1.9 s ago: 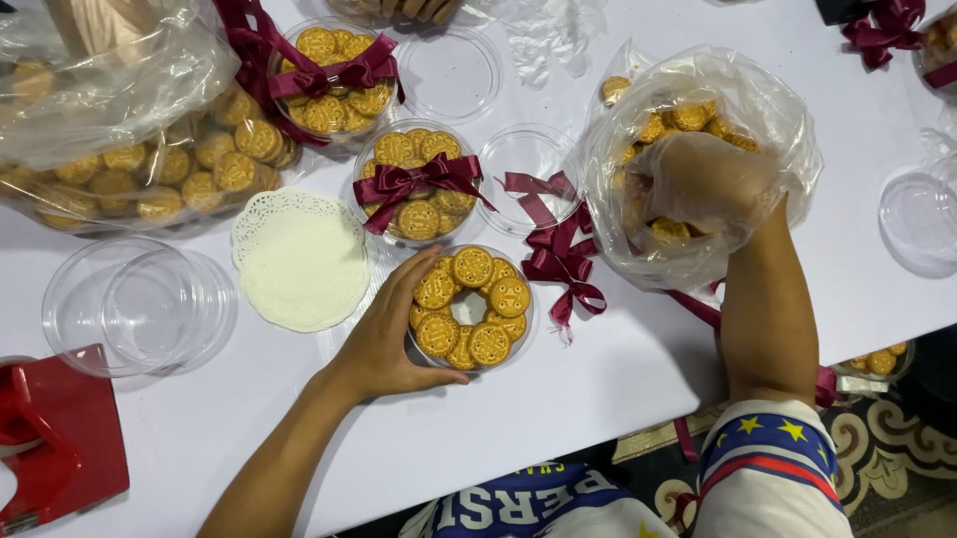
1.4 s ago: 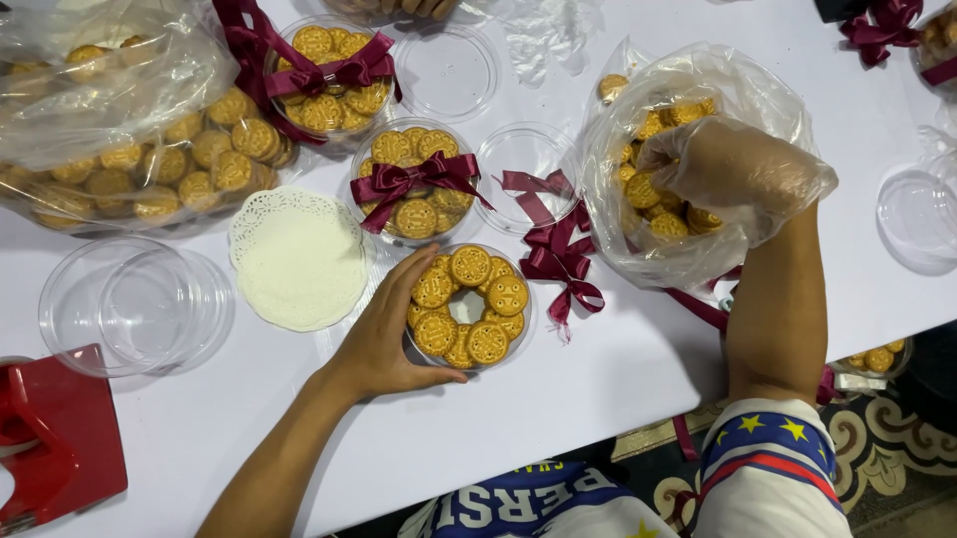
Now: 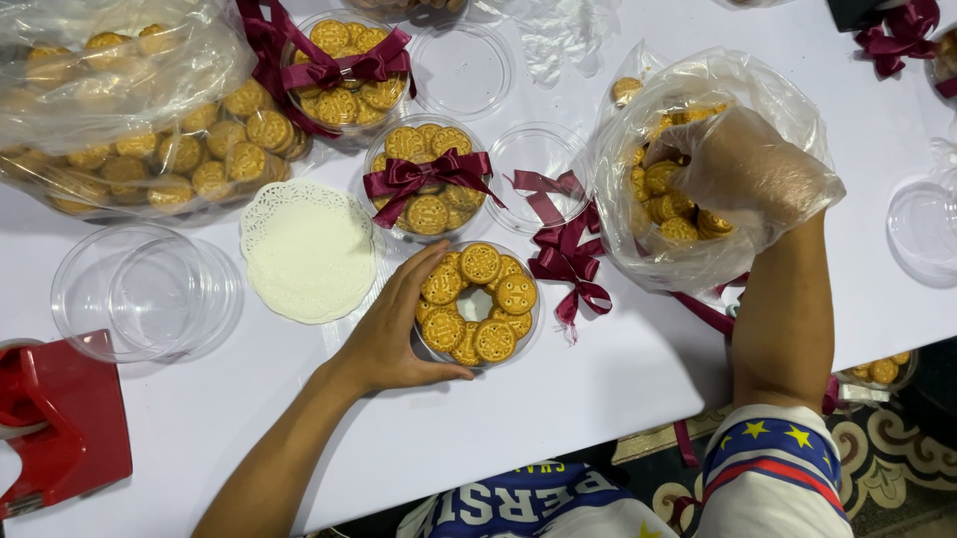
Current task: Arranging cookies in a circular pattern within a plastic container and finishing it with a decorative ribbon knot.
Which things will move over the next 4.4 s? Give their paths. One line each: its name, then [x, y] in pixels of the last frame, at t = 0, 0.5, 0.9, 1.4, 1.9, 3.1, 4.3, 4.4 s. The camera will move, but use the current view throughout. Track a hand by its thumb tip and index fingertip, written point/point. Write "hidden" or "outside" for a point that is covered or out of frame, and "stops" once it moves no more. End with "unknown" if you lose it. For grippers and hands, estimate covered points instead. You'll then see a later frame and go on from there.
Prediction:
round golden cookie: hidden hidden hidden [623, 174] [463, 306] [446, 320] stops
left hand: [472, 384]/[446, 250] [472, 383]/[451, 256] [470, 386]/[448, 256] [460, 388]/[431, 256] [454, 387]/[426, 260] unknown
right hand: [695, 190]/[654, 160] [696, 181]/[659, 153] [676, 184]/[658, 152] [645, 163]/[653, 151] [476, 310]/[464, 292] [459, 307]/[450, 289] [473, 333]/[451, 299] [471, 337]/[451, 291]

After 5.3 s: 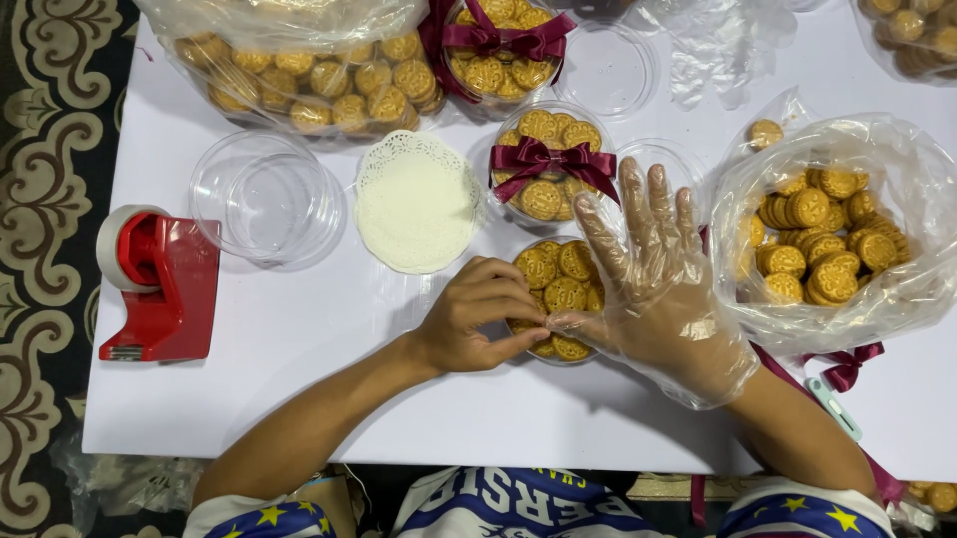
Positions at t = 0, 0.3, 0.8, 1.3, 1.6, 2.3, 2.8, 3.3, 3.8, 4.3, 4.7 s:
clear disposable plastic glove: [658, 291] [654, 300] [649, 314] [626, 316] [623, 316] [610, 324] [595, 334] [597, 335] [596, 332] [596, 336] [591, 345]
left hand: [543, 336]/[541, 325] [536, 327]/[533, 320] [526, 320]/[522, 317] [513, 294]/[514, 290] [490, 258]/[488, 259] [510, 288]/[510, 282] [512, 292]/[507, 297] [495, 282]/[501, 293] [472, 243]/[478, 257] [515, 295]/[519, 276] [520, 297]/[521, 298]
right hand: [547, 313]/[576, 202] [546, 317]/[564, 213] [567, 346]/[550, 250] [574, 331]/[513, 288] [581, 314]/[523, 273] [579, 313]/[504, 295] [530, 328]/[497, 301] [532, 325]/[492, 298] [525, 338]/[497, 305] [564, 304]/[502, 304] [561, 316]/[505, 316]

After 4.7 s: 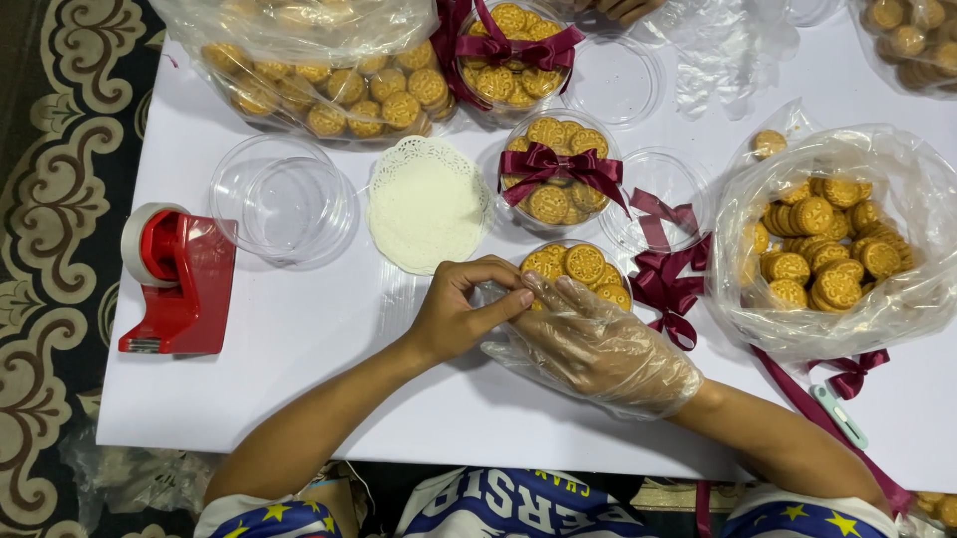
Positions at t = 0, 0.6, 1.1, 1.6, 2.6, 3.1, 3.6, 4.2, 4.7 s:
clear disposable plastic glove: [598, 347] [599, 345] [600, 349] [591, 349] [581, 369] [581, 366] [577, 365] [584, 342] [560, 313]
left hand: [529, 298]/[530, 299] [516, 286]/[513, 293] [505, 273]/[505, 282] [500, 274]/[500, 240] [534, 315]/[533, 311] [533, 315]/[528, 317] [518, 293]/[513, 297] [513, 275]/[505, 292] [467, 240]/[464, 255]
right hand: [568, 318]/[513, 317] [567, 314]/[507, 316] [548, 320]/[497, 322] [554, 332]/[507, 318] [556, 330]/[514, 326] [554, 328]/[508, 326] [555, 328]/[506, 326] [554, 336]/[497, 343] [550, 335]/[530, 288]

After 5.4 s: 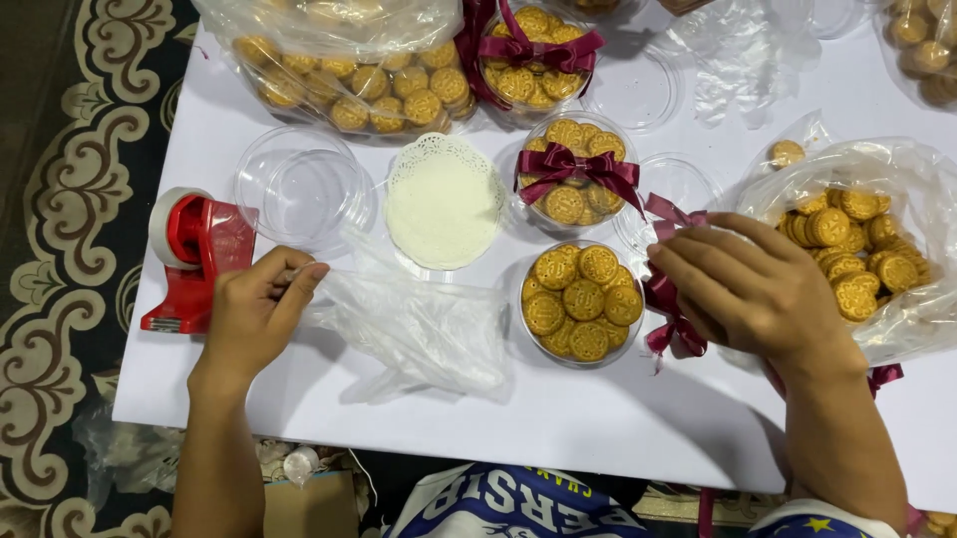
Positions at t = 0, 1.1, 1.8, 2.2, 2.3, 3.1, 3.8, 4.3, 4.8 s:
clear round plastic lid: [668, 206] [669, 203] [756, 181] [608, 310] [609, 305] [582, 299] stops
clear disposable plastic glove: [416, 329] [358, 319] [348, 313] stops
left hand: [322, 269]/[318, 276] [455, 382]/[446, 306] [510, 307]/[461, 303] [567, 312]/[560, 323] [567, 310]/[561, 321] [552, 371]/[538, 245] [543, 358]/[539, 251] [543, 362]/[541, 248] [534, 351]/[539, 254]
right hand: [667, 272]/[654, 250] [629, 245]/[691, 173] [857, 192]/[855, 133] [660, 269]/[629, 229] [624, 335]/[647, 206] [573, 373]/[576, 238] [569, 373]/[571, 242] stops

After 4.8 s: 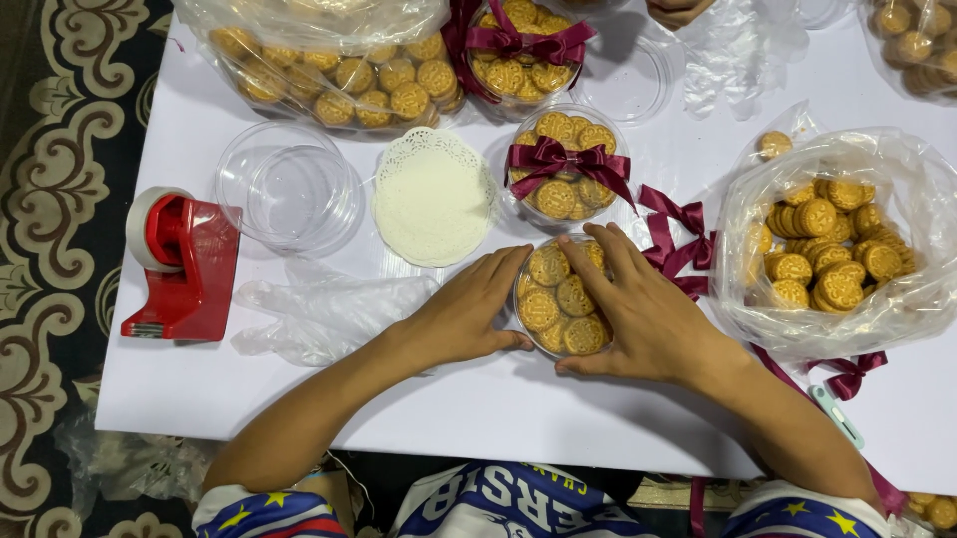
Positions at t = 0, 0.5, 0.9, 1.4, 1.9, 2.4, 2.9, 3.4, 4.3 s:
left hand: [525, 348]/[529, 249] [536, 359]/[532, 241] [532, 353]/[535, 241] [539, 359]/[535, 240] [548, 365]/[549, 233] [550, 358]/[551, 235] [555, 358]/[552, 232] [548, 357]/[552, 244] [548, 358]/[547, 240]
right hand: [559, 373]/[558, 235] [554, 380]/[575, 236] [573, 388]/[577, 242] [561, 388]/[573, 236] [577, 383]/[574, 240] [586, 399]/[588, 227] [586, 395]/[583, 224] [581, 400]/[584, 234] [623, 375]/[597, 227]

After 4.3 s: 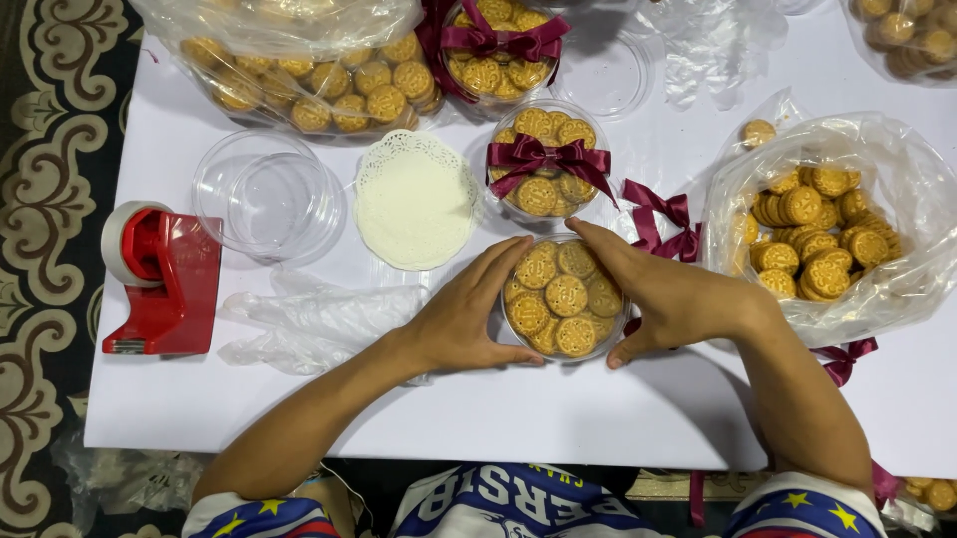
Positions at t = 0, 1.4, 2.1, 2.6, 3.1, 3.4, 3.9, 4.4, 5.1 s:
right hand: [614, 375]/[582, 226] [636, 341]/[605, 241] [640, 337]/[601, 241] [638, 343]/[607, 243] [626, 377]/[590, 226] [564, 371]/[543, 247] [573, 383]/[543, 250] [568, 373]/[540, 247] [558, 384]/[551, 245]

